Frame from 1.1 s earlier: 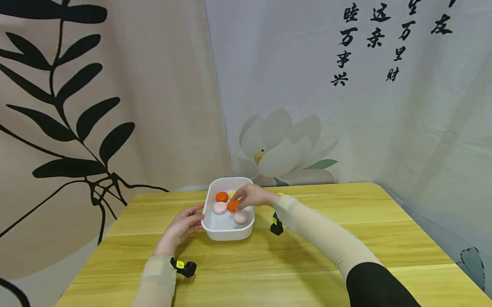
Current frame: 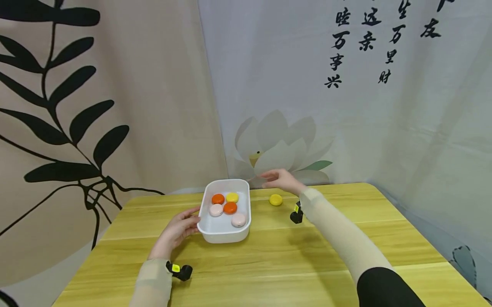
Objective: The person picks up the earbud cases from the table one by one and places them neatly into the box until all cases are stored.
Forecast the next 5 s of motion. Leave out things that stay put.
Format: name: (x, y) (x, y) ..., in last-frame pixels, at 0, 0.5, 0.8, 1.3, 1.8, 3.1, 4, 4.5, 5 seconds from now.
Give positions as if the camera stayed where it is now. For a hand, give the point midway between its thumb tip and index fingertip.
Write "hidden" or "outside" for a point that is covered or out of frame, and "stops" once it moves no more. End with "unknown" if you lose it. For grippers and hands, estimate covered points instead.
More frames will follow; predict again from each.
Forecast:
yellow round earbud case: (276, 200) (276, 200) (276, 200) (274, 199) (275, 198) (275, 199) (275, 198) (276, 192) (277, 185)
right hand: (257, 181) (271, 188) (272, 193) (270, 195) (269, 197) (268, 198) (268, 197) (269, 191) (270, 185)

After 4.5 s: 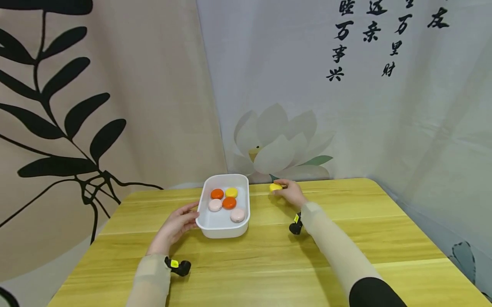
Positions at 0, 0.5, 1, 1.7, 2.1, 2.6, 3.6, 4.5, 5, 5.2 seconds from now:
yellow round earbud case: (276, 188) (277, 181) (278, 178) (274, 177) (274, 178) (274, 178) (269, 176) (263, 173) stops
right hand: (269, 187) (270, 180) (271, 177) (267, 176) (268, 178) (267, 178) (262, 176) (256, 173) stops

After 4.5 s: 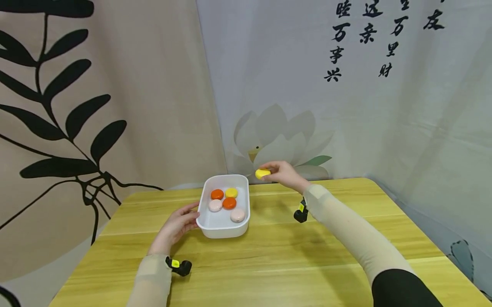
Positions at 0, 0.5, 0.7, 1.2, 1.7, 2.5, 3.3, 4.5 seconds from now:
yellow round earbud case: (262, 173) (260, 172) (260, 173) (257, 172) (252, 172) (244, 177) (232, 186) (222, 208)
right hand: (256, 173) (254, 173) (254, 173) (250, 172) (246, 173) (237, 177) (225, 187) (215, 209)

